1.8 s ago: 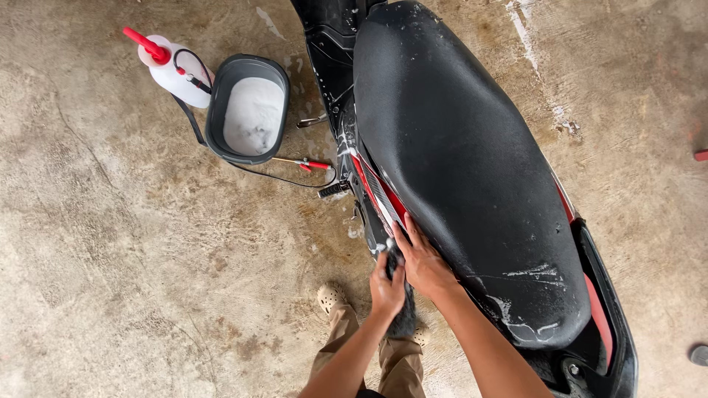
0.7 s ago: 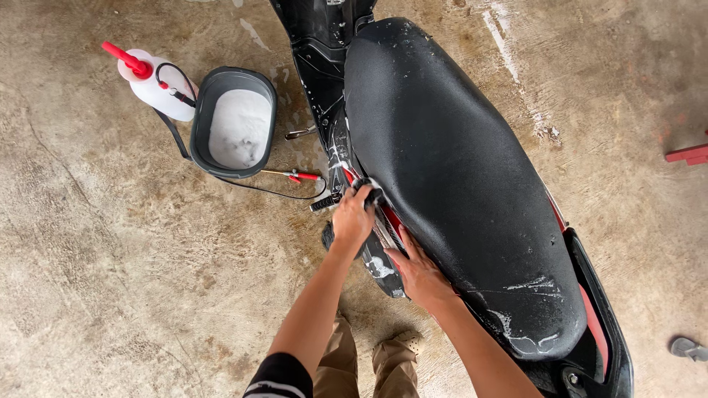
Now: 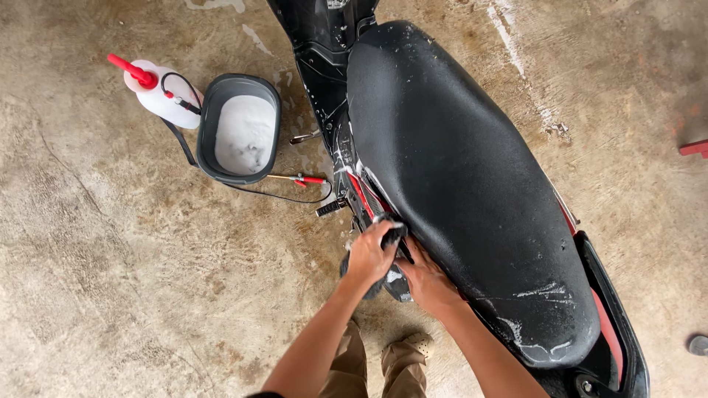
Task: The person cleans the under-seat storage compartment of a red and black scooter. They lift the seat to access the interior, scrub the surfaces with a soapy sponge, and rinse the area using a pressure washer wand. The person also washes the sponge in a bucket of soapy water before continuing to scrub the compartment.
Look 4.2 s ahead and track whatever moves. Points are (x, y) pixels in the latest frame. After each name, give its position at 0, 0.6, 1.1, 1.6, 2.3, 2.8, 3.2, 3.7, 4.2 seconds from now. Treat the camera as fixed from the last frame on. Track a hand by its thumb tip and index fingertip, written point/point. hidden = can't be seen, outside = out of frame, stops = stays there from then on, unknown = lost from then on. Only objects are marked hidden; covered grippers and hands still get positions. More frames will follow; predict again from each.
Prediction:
black sponge: (375, 253) (357, 206) (384, 268) (447, 326) (451, 350) (493, 367) (510, 332) (450, 219) (403, 143)
black scooter seat with cream underside: (467, 190) (467, 190) (467, 190) (467, 190) (457, 189) (492, 192) (536, 170) (580, 98) outside
left hand: (390, 239)/(397, 225) (359, 185)/(354, 171) (392, 242)/(389, 225) (478, 321)/(480, 299) (480, 335)/(477, 312) (521, 323)/(505, 307) (546, 286)/(536, 272) (471, 179)/(461, 162) (407, 105)/(392, 90)
right hand: (409, 274)/(398, 263) (413, 279)/(395, 266) (413, 279)/(401, 273) (567, 317)/(561, 304) (601, 338)/(628, 328) (684, 349)/outside outside outside outside

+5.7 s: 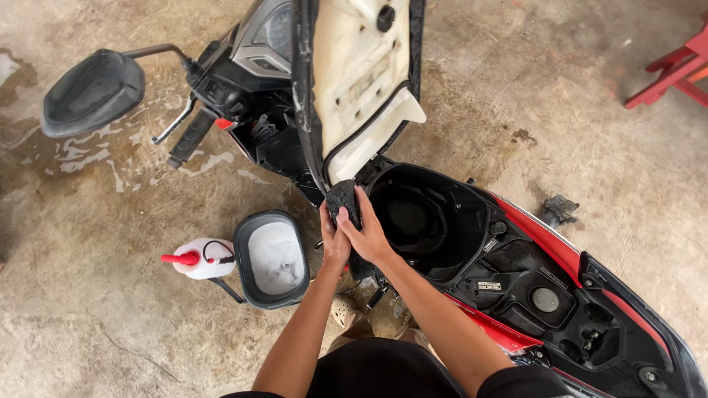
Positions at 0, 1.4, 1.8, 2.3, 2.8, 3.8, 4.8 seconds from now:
black sponge: (347, 219) (527, 306) (545, 297) (522, 307) (561, 286) (584, 304) (596, 344)
left hand: (341, 209)/(335, 196) (524, 310)/(513, 296) (545, 297)/(535, 281) (513, 315)/(512, 298) (541, 283)/(549, 260) (596, 308)/(585, 296) (598, 357)/(603, 345)
right hand: (343, 216)/(360, 189) (538, 313)/(546, 310) (551, 308)/(561, 293) (528, 318)/(539, 314) (562, 305)/(588, 285) (644, 337)/(667, 326) (660, 332)/(659, 323)

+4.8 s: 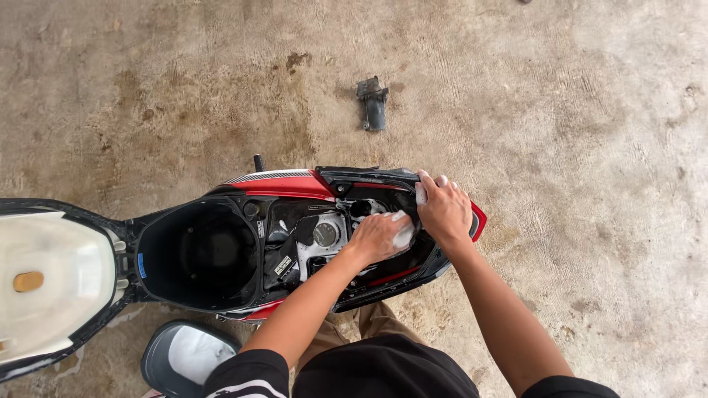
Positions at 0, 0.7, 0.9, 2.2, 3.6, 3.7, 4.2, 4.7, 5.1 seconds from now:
black sponge: (398, 230) (355, 197) (348, 198) (405, 253) (337, 234) (336, 217) (335, 256) (326, 225) (322, 238)
left hand: (407, 241)/(405, 225) (360, 193)/(353, 188) (347, 195)/(342, 188) (404, 261)/(405, 245) (342, 233)/(333, 225) (338, 216)/(329, 215) (335, 259)/(328, 248) (331, 228)/(320, 224) (327, 240)/(317, 235)
right hand: (418, 184)/(421, 170) (417, 188)/(422, 174) (418, 189)/(422, 175) (428, 188)/(430, 181) (436, 184)/(440, 178) (436, 184)/(440, 179) (406, 198)/(417, 172) (375, 211)/(371, 189) (385, 202)/(370, 186)

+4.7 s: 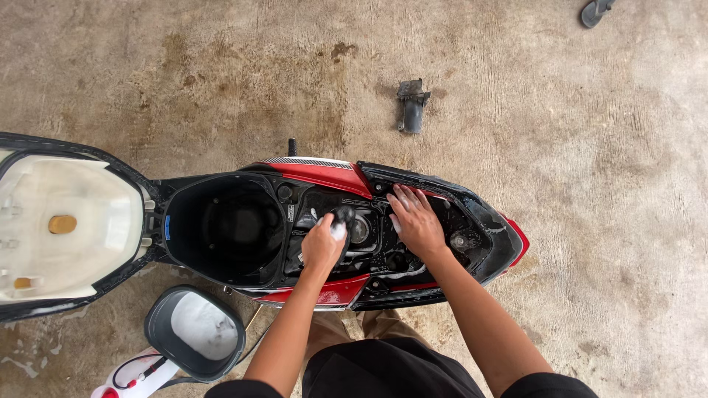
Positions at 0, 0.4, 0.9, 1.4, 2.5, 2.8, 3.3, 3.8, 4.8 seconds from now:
black sponge: (340, 222) (332, 233) (367, 229) (327, 191) (333, 233) (325, 234) (329, 196) (327, 225) (310, 245)
left hand: (344, 226)/(334, 220) (339, 237)/(330, 231) (374, 229)/(371, 220) (336, 196)/(323, 191) (340, 242)/(338, 230) (336, 239)/(329, 226) (340, 199)/(326, 190) (340, 232)/(332, 218) (330, 232)/(309, 214)
right hand: (391, 216)/(390, 194) (402, 209)/(389, 191) (405, 213)/(388, 191) (403, 214)/(390, 192) (405, 215)/(392, 193) (406, 213)/(393, 192) (406, 211)/(397, 191) (403, 210)/(396, 190) (393, 211)/(390, 198)

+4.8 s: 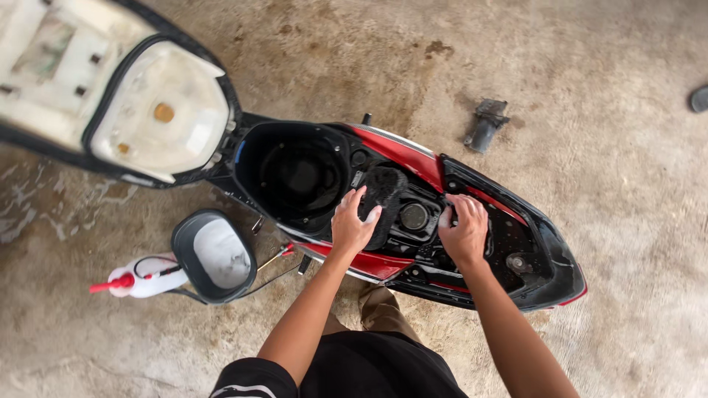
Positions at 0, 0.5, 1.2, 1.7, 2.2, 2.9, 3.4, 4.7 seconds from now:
black sponge: (379, 206) (248, 279) stops
brass spray wand with red handle: (279, 253) (279, 253) (279, 253) (303, 243) (298, 272) (279, 326) (222, 330) (156, 297)
left hand: (379, 209)/(364, 187) (254, 289)/(246, 282) (251, 304)/(252, 301) (276, 268)/(279, 268) (266, 282)/(267, 281) (229, 332)/(232, 324) (217, 325)/(219, 302) (106, 329)/(117, 316)
right hand: (446, 209)/(448, 196) (267, 278)/(266, 274) (277, 285)/(277, 276) (313, 249)/(303, 239) (307, 276)/(305, 265) (273, 347)/(275, 345) (226, 335)/(218, 343) (217, 263)/(216, 261)

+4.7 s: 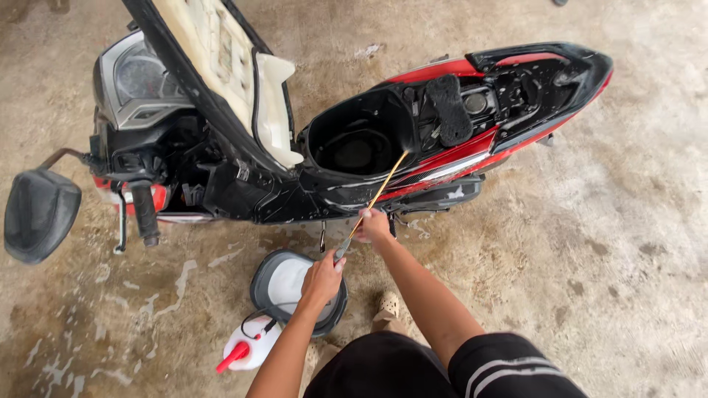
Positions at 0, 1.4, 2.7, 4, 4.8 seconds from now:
brass spray wand with red handle: (348, 240) (361, 228) (381, 227) (433, 179) (432, 186)
left hand: (343, 259)/(337, 257) (361, 242)/(366, 255) (401, 237)/(399, 249) (437, 176)/(438, 180) (439, 182)/(418, 183)
right hand: (364, 212)/(359, 215) (354, 227)/(353, 234) (402, 246)/(394, 253) (449, 208)/(453, 216) (442, 211)/(461, 219)

